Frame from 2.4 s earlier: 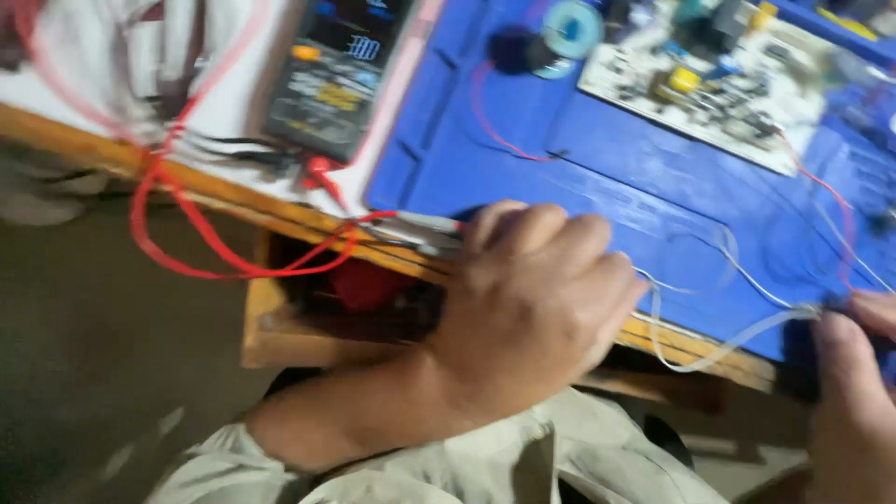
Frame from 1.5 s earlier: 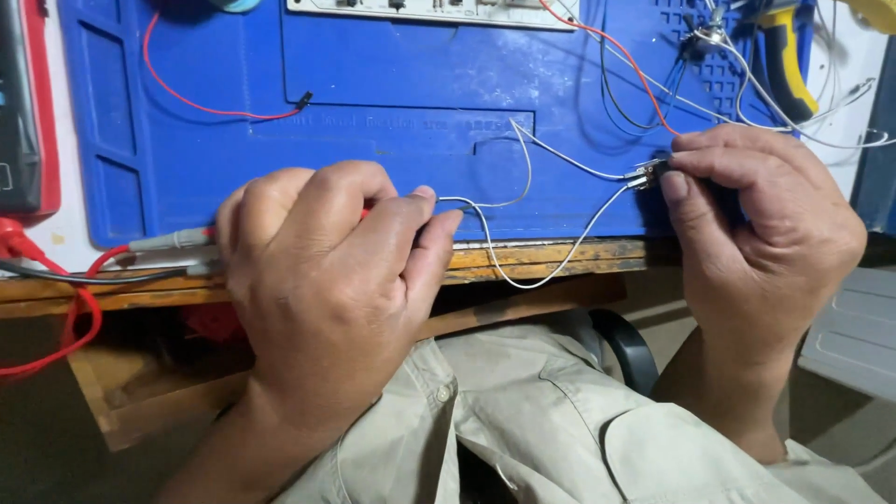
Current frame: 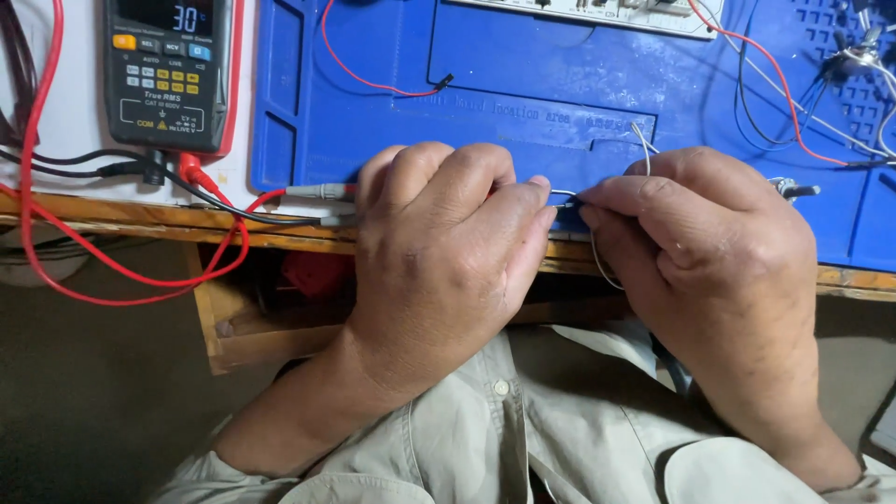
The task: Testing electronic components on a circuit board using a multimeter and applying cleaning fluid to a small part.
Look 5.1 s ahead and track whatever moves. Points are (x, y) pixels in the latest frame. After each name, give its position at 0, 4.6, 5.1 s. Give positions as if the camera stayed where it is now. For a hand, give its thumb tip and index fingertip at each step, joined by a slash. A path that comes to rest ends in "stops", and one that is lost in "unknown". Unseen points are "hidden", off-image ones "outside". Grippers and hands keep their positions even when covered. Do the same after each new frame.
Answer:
white jumper wire: (641, 137) (584, 146) (624, 139)
white jumper wire: (602, 266) (624, 297) (631, 281)
red and grey multimeter probe: (357, 192) (339, 194) (331, 197)
left hand: (542, 178)/(517, 223) (495, 204)/(481, 250) (517, 204)/(509, 229)

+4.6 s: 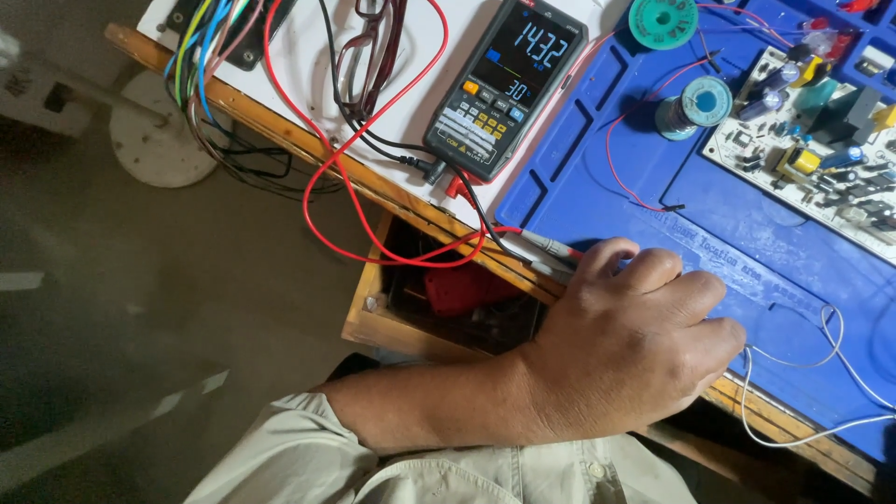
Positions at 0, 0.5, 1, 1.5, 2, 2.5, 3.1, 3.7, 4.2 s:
white jumper wire: (832, 314) (842, 319) (831, 309) (788, 298) hidden hidden (795, 225) (690, 168) (690, 168)
white jumper wire: (784, 444) (789, 433) outside outside outside outside (893, 405) (862, 342) (862, 342)
red and grey multimeter probe: (567, 252) (559, 251) (601, 259) stops
black and grey multimeter probe: (554, 272) (545, 266) (608, 283) stops
left hand: (710, 319)/(688, 349) (728, 326)/(720, 344) outside outside outside outside outside outside outside

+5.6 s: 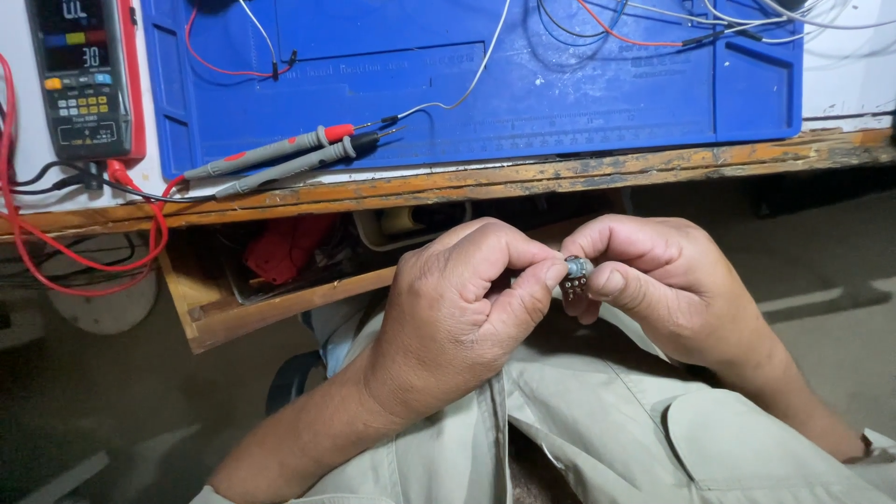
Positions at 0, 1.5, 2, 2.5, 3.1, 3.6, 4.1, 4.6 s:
small metal potentiometer: (575, 272) hidden hidden (520, 200) (550, 130) stops
translucent squeeze bottle: hidden hidden hidden hidden (746, 52) (653, 264) (648, 246) (733, 218)
small white bottle cap: hidden hidden hidden hidden outside (559, 248) (496, 211) (392, 68)

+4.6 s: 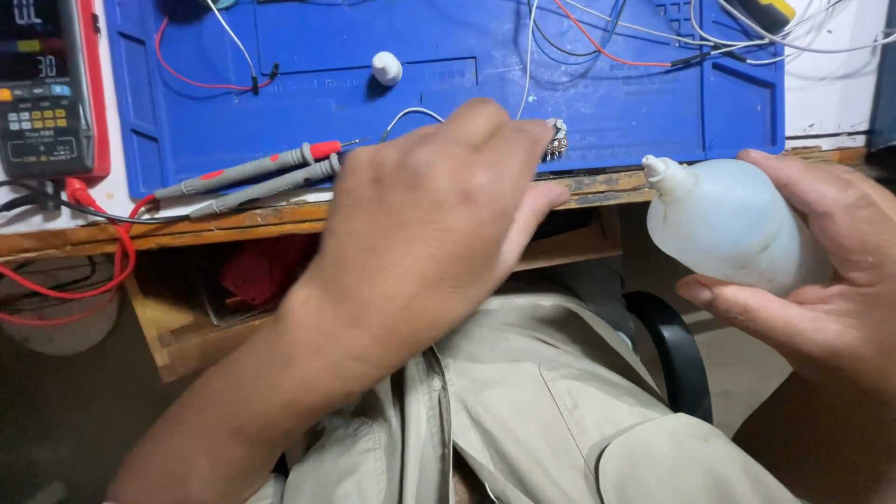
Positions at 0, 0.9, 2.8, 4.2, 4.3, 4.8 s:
small metal potentiometer: (554, 140) hidden hidden hidden hidden (581, 104)
translucent squeeze bottle: (735, 224) (753, 203) (800, 258) (756, 247) (756, 247) (780, 222)
wooden drawer: (294, 287) (294, 287) (387, 279) (381, 289) stops
left hand: (552, 180)/(520, 139) (489, 244)/(492, 233) (550, 216)/(551, 222) (532, 248)/(535, 242) (532, 255)/(516, 264) (537, 120)/(540, 170)
right hand: (690, 289)/(750, 157) (707, 277)/(756, 142) (763, 331)/(801, 195) (720, 307)/(763, 193) (720, 307)/(760, 193) (739, 290)/(766, 156)

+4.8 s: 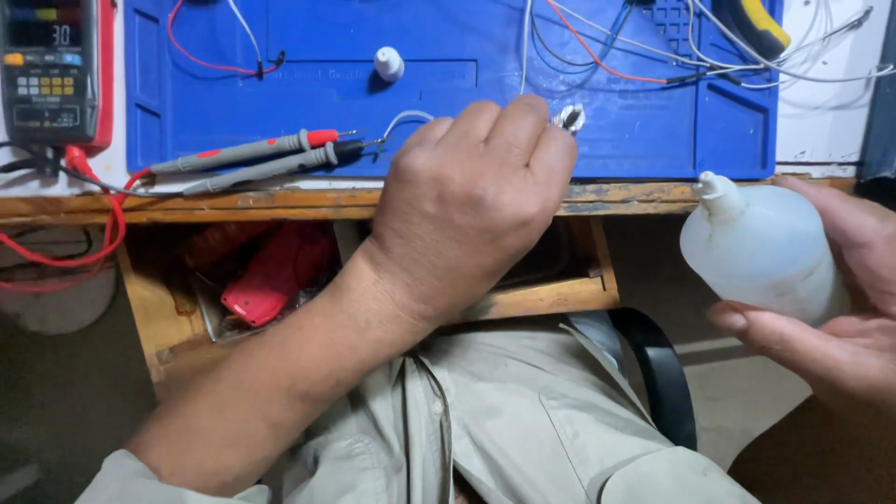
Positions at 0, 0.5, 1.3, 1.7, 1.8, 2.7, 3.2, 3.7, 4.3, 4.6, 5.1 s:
small metal potentiometer: (568, 120) (583, 134) (576, 128) (573, 123) (575, 125) (578, 123) (578, 123) (574, 125) (574, 125) (567, 118) (608, 252)
translucent squeeze bottle: (763, 252) (757, 210) (739, 171) (739, 163) (742, 160) (753, 155) (753, 153) (732, 169) outside outside hidden
left hand: (526, 133)/(525, 181) (573, 117)/(579, 114) (576, 150)/(564, 122) (579, 150)/(563, 120) (579, 151)/(563, 119) (582, 150)/(560, 124) (583, 149)/(559, 123) (573, 143)/(561, 125) (573, 148)/(573, 110) (551, 129)/(572, 99) (606, 265)/(612, 229)
right hand: (721, 317)/(753, 187) (720, 286)/(770, 135) (725, 244)/(750, 93) (736, 233)/(759, 81) (738, 228)/(759, 82) (745, 222)/(769, 79) (748, 221)/(768, 77) (725, 249)/(764, 90) outside outside (626, 263)/(623, 267)

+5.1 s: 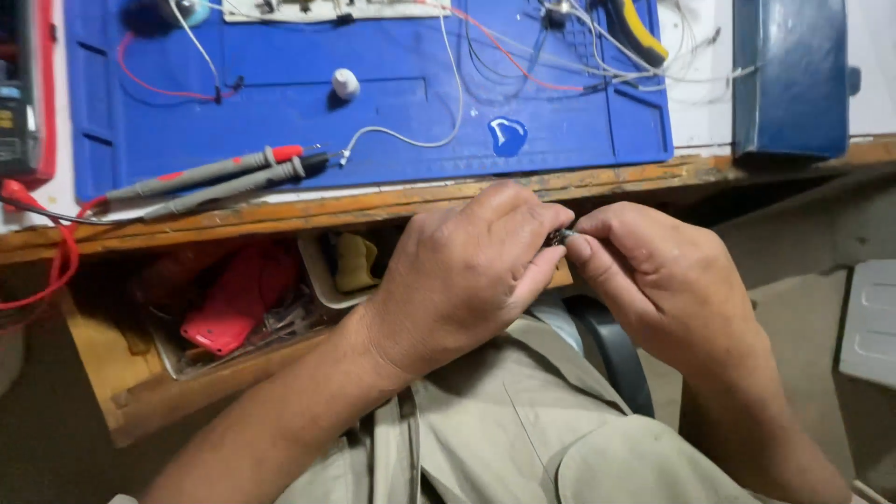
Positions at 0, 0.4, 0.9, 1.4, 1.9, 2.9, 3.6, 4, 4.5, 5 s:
small metal potentiometer: (561, 237) (528, 287) (458, 311) (454, 329) (450, 333) (456, 334) (448, 344) stops
left hand: (561, 247)/(563, 215) (510, 295)/(532, 289) (460, 328)/(452, 249) (447, 330)/(438, 272) (454, 347)/(453, 292) (459, 348)/(446, 350) (448, 349)/(431, 364) (434, 363)/(436, 343) (447, 358)/(434, 350) (438, 346)/(429, 342)
right hand: (578, 245)/(576, 250) (536, 298)/(534, 332) (472, 321)/(483, 339) (454, 329)/(463, 322) (468, 337)/(486, 357) (475, 336)/(478, 327) (460, 343)/(462, 335) (463, 346)/(484, 376) (467, 344)/(470, 353) (466, 345)/(475, 347)

